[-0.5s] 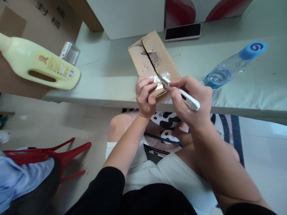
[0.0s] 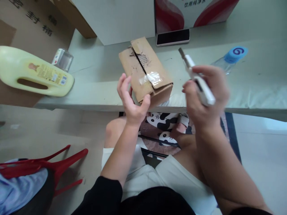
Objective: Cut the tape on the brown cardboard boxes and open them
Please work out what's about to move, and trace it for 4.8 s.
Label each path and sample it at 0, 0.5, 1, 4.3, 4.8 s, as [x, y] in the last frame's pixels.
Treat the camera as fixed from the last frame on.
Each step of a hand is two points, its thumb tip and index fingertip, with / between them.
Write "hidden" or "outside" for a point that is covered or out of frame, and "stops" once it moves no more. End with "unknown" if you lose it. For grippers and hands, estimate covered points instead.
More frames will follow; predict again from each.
small brown cardboard box: [146, 72] [142, 75] [139, 79] outside outside
white utility knife: [197, 79] [170, 79] stops
right hand: [188, 83]/[186, 73] [168, 96]/[172, 83] [163, 100]/[159, 89] outside outside

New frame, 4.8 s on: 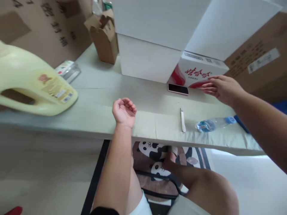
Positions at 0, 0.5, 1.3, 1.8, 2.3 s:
small brown cardboard box: [104, 39] [112, 59] [126, 93] [164, 115] [161, 118]
left hand: [120, 99]/[126, 101] [115, 103]/[117, 104] [87, 109]/[91, 106] [153, 102]/[156, 104] [160, 103]/[163, 97]

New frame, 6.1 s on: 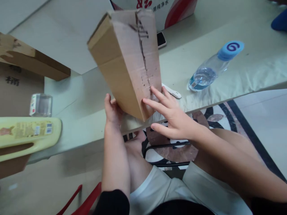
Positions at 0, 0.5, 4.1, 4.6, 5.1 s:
small brown cardboard box: [128, 63] [139, 88] hidden [136, 107] [141, 85]
left hand: [106, 91]/[127, 95] [119, 93]/[120, 92] unknown
right hand: [150, 126]/[141, 101] [159, 116]/[155, 102] [162, 108]/[158, 108] [159, 124]/[158, 100] [163, 105]/[167, 97]

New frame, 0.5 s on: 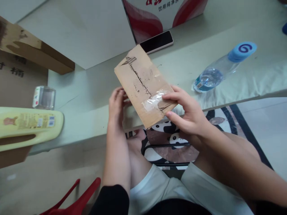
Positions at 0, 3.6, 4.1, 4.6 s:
small brown cardboard box: [144, 85] hidden [141, 104] [147, 83]
right hand: [165, 114]/[160, 100] [167, 106]/[162, 107] [163, 122]/[163, 99] [167, 104]/[171, 96]

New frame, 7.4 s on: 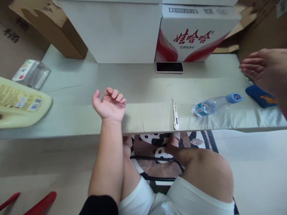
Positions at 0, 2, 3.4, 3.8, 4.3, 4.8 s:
small brown cardboard box: [58, 31] [146, 111] [155, 110] [152, 109] [149, 90] [166, 90]
left hand: [95, 90]/[108, 93] [66, 99]/[94, 98] unknown

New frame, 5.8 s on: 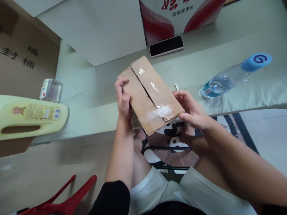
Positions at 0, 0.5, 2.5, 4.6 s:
small brown cardboard box: [150, 96] [151, 96] hidden [139, 90]
white utility knife: [177, 88] [179, 98] [211, 141] [190, 91]
right hand: [179, 116]/[170, 97] [180, 104]/[180, 92] [186, 130]/[186, 133] [184, 98]/[184, 85]

